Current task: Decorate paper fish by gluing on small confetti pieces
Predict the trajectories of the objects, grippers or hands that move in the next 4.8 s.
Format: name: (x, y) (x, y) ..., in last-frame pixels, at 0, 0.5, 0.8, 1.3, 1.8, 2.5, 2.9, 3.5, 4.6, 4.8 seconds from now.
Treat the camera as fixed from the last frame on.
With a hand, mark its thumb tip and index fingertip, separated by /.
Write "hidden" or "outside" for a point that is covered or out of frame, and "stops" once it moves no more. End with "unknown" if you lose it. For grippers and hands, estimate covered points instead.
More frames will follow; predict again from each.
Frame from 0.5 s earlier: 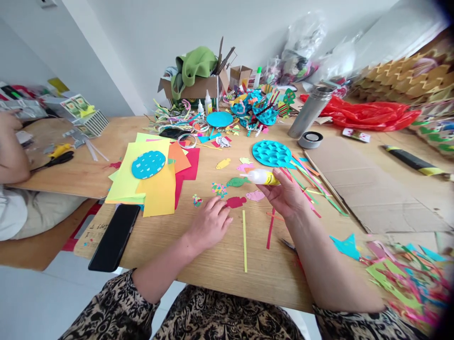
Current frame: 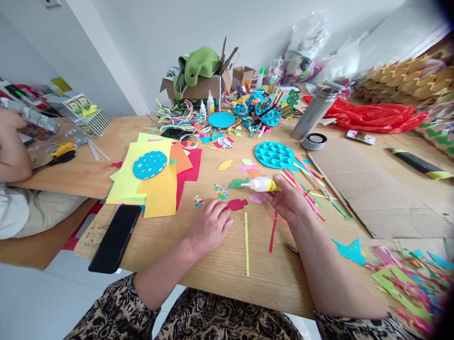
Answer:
right hand: (272, 175)/(271, 176) (265, 180)/(269, 181) (260, 182)/(267, 183) (258, 184)/(268, 182) (256, 186)/(269, 182) (256, 186)/(269, 182) (256, 186)/(269, 182) (256, 186)/(270, 183) (252, 191)/(265, 182) (249, 194)/(262, 183)

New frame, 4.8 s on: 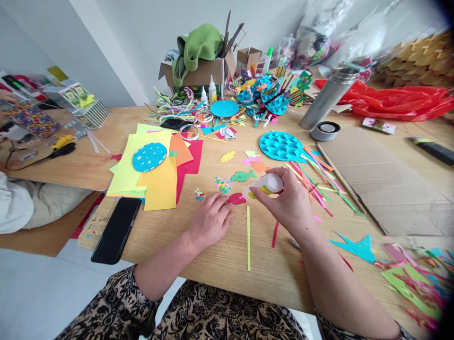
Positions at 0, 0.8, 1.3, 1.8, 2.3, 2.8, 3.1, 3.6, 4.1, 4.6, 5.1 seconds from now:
white glue bottle with yellow label: (263, 187) (269, 182) (270, 180) (272, 176) (277, 170) (290, 158) (290, 155) (301, 153) (296, 160) (291, 163) (289, 164)
left hand: (232, 213)/(234, 208) (232, 213)/(234, 208) (232, 213)/(233, 208) (232, 213)/(234, 209) (232, 212)/(235, 207) (231, 212)/(233, 208) (232, 208)/(236, 206) (233, 166)/(234, 172) (239, 166)/(251, 163) (245, 170)/(256, 167) (246, 169)/(258, 167)
right hand: (253, 187)/(267, 175) (260, 179)/(276, 172) (278, 168)/(281, 170) (283, 166)/(283, 166) (288, 161)/(291, 163) (303, 147)/(303, 148) (304, 147)/(305, 147) (313, 147)/(315, 147) (305, 151)/(308, 154) (296, 154)/(306, 159) (294, 155)/(304, 160)

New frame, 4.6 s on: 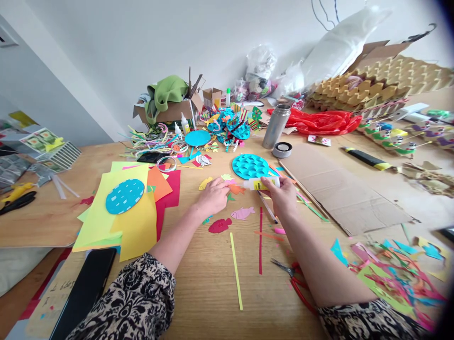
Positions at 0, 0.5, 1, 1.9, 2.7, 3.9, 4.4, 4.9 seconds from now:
white glue bottle with yellow label: (260, 184) (259, 185) (258, 185) (257, 185) (249, 188) (266, 176) stops
left hand: (223, 195)/(233, 190) (224, 194)/(235, 190) (224, 195)/(233, 191) (227, 194)/(233, 193) (228, 193)/(233, 193) (226, 193)/(232, 190) (223, 189)/(233, 187) (242, 187)/(243, 179)
right hand: (261, 176)/(271, 178) (260, 177)/(270, 179) (259, 178)/(269, 180) (249, 183)/(263, 176) (242, 192)/(247, 180) (275, 171)/(269, 171) (275, 173)/(265, 169) (270, 172)/(261, 170)

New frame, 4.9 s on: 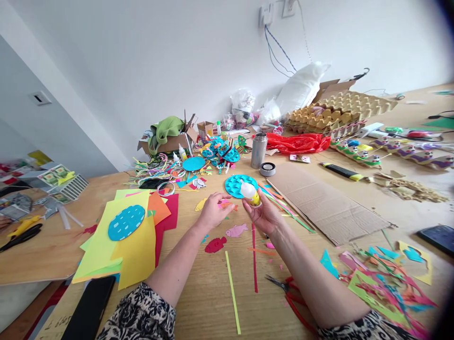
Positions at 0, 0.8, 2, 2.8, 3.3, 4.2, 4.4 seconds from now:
white glue bottle with yellow label: (250, 194) (236, 197) (252, 181) (293, 113) (266, 165) (265, 161) (266, 158)
small bright pink paper fish: (226, 202) hidden hidden hidden (220, 204) (210, 207) (210, 207)
left hand: (232, 205)/(233, 198) (238, 202)/(235, 196) (203, 209)/(205, 208) (202, 216)/(209, 214) (210, 214)/(219, 209) (194, 213)/(204, 206) (188, 220)/(197, 212)
right hand: (256, 190)/(248, 189) (243, 194)/(233, 205) (245, 197)/(251, 181) (278, 139)/(282, 117) (260, 179)/(265, 166) (260, 177)/(262, 161) (260, 177)/(261, 158)

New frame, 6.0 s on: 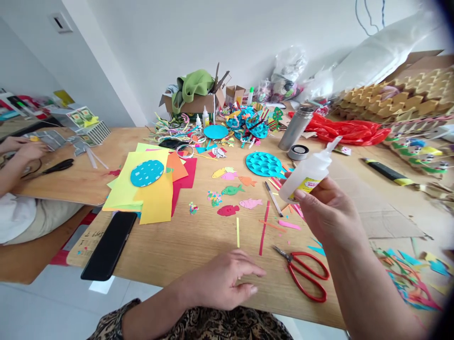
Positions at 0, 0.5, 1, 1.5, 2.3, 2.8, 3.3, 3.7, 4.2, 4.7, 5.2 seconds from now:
white glue bottle with yellow label: (307, 175) (332, 163) (307, 178) (298, 190) (271, 137) (263, 135) (243, 149) (241, 152) (239, 159) (235, 166) (234, 170)
left hand: (256, 293)/(271, 277) (210, 254)/(217, 243) (209, 234)/(216, 223) (207, 220)/(212, 208) (211, 182)/(218, 170) (206, 186)/(216, 171) (201, 185)/(208, 171) (198, 186)/(207, 171) stops
right hand: (295, 189)/(300, 173) (319, 176)/(327, 162) (298, 190)/(302, 174) (291, 202)/(295, 187) (274, 144)/(270, 141) (266, 143)/(267, 141) (249, 147)/(249, 147) (247, 151)/(249, 152) (243, 156)/(247, 158) (235, 165)/(242, 165) (233, 170)/(241, 166)

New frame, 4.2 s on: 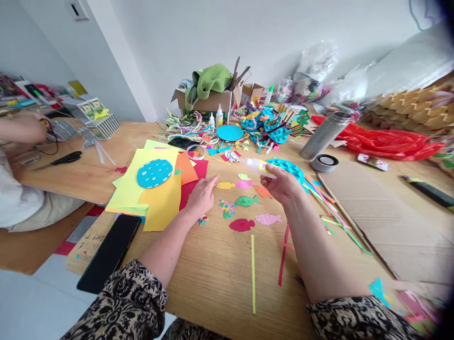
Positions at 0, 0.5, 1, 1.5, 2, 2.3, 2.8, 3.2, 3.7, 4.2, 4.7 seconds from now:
white glue bottle with yellow label: (259, 167) (253, 175) (251, 178) (250, 180) (248, 179) (247, 180) (246, 180) (244, 180) (238, 185) (232, 186) (243, 178)
right hand: (265, 165)/(268, 166) (254, 174)/(261, 173) (250, 178)/(259, 175) (247, 180)/(256, 176) (244, 180)/(254, 176) (243, 180)/(253, 175) (240, 181)/(252, 175) (238, 183)/(247, 173) (241, 188)/(235, 181) (238, 189)/(228, 192) (241, 183)/(243, 174)

